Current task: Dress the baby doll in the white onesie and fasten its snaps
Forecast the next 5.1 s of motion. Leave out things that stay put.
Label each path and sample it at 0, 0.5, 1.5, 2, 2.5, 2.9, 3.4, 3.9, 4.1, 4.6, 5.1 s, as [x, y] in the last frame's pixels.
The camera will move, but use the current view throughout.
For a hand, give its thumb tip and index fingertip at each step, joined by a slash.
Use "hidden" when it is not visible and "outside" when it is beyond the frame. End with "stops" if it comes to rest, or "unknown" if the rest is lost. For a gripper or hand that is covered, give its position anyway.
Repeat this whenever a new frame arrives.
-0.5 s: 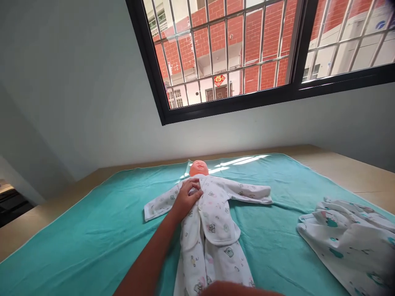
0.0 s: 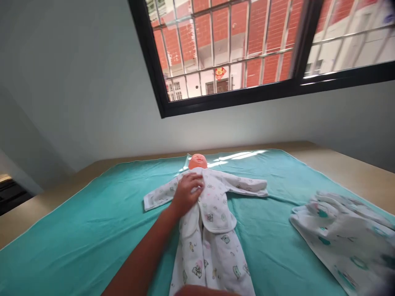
white printed baby onesie: [208, 207] [196, 207] [202, 205] [203, 205] [203, 204] [203, 204] [202, 204] [202, 204] [202, 204] [202, 204] [199, 201]
left hand: [200, 188]/[202, 189] [197, 202]/[200, 201] [195, 202]/[198, 203] [196, 203]/[198, 204] [196, 203]/[198, 204] [196, 203]/[198, 204] [194, 204]/[195, 204] [195, 203]/[191, 207] [194, 204]/[195, 200] [195, 202]/[194, 205] [190, 196]/[191, 201]

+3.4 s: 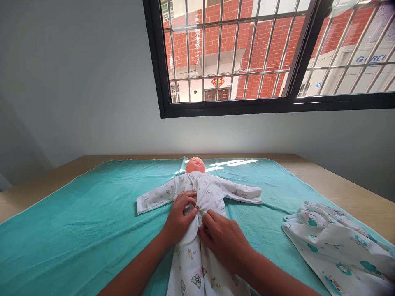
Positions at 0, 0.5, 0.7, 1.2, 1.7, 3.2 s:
left hand: [195, 209]/[196, 209] [196, 208]/[193, 212] [195, 209]/[197, 205] [196, 208]/[195, 210] [193, 200]/[192, 206] [183, 198]/[185, 197]
right hand: [203, 226]/[207, 231] [203, 227]/[207, 231] [207, 227]/[206, 229] [209, 227]/[205, 227] [214, 214]/[212, 218] [215, 199]/[224, 207]

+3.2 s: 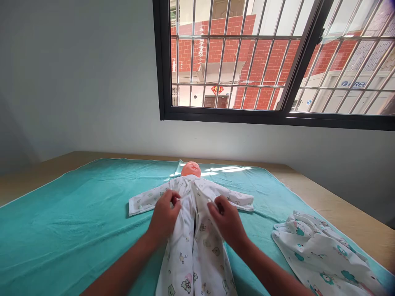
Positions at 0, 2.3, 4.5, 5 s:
white printed baby onesie: [193, 214] [184, 208] hidden hidden
left hand: [178, 201]/[180, 200] [142, 188]/[144, 193] unknown

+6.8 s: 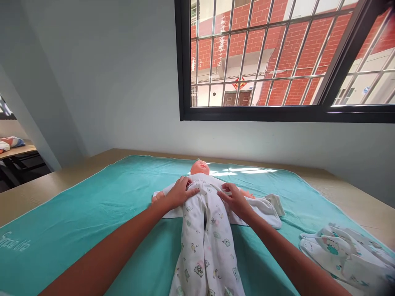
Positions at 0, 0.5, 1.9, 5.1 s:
white printed baby onesie: [209, 214] [212, 212] [224, 213] [188, 200]
left hand: [200, 190]/[193, 186] [179, 179]/[180, 181] [237, 193]/[235, 191] [167, 181]/[164, 184]
right hand: [219, 192]/[222, 190] [265, 206]/[265, 205] [258, 191]/[260, 203] [182, 180]/[184, 178]

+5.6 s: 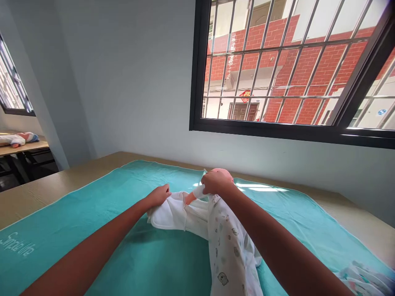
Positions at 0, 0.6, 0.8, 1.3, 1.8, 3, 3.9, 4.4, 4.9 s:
white printed baby onesie: [197, 217] [208, 220] [211, 224] [216, 229] [219, 227] [214, 218] [210, 219] [207, 229] [210, 224]
left hand: [171, 192]/[169, 195] [190, 186]/[189, 184] [194, 185]/[193, 179] [217, 212]/[221, 204] [213, 220]/[211, 211] [198, 192]/[199, 187] [199, 244]/[208, 245] [201, 201]/[200, 199] [204, 190]/[201, 191]

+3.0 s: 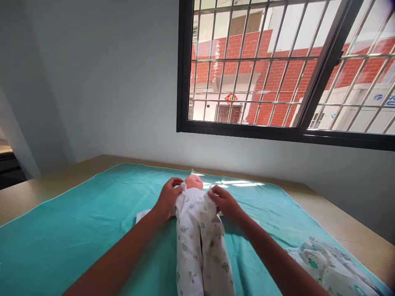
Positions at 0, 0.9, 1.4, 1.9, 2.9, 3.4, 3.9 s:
white printed baby onesie: [199, 212] [196, 214] [193, 223] [196, 219] stops
left hand: [183, 190]/[184, 185] [185, 238]/[194, 238] [188, 198]/[187, 197] [191, 188]/[188, 189] [194, 190]/[194, 192] [193, 188]/[193, 190] [202, 187]/[200, 189]
right hand: [210, 195]/[212, 201] [203, 183]/[203, 188] [190, 211]/[192, 194] [207, 223]/[204, 229] [201, 190]/[201, 193] [205, 188]/[203, 193] [204, 188]/[201, 189]

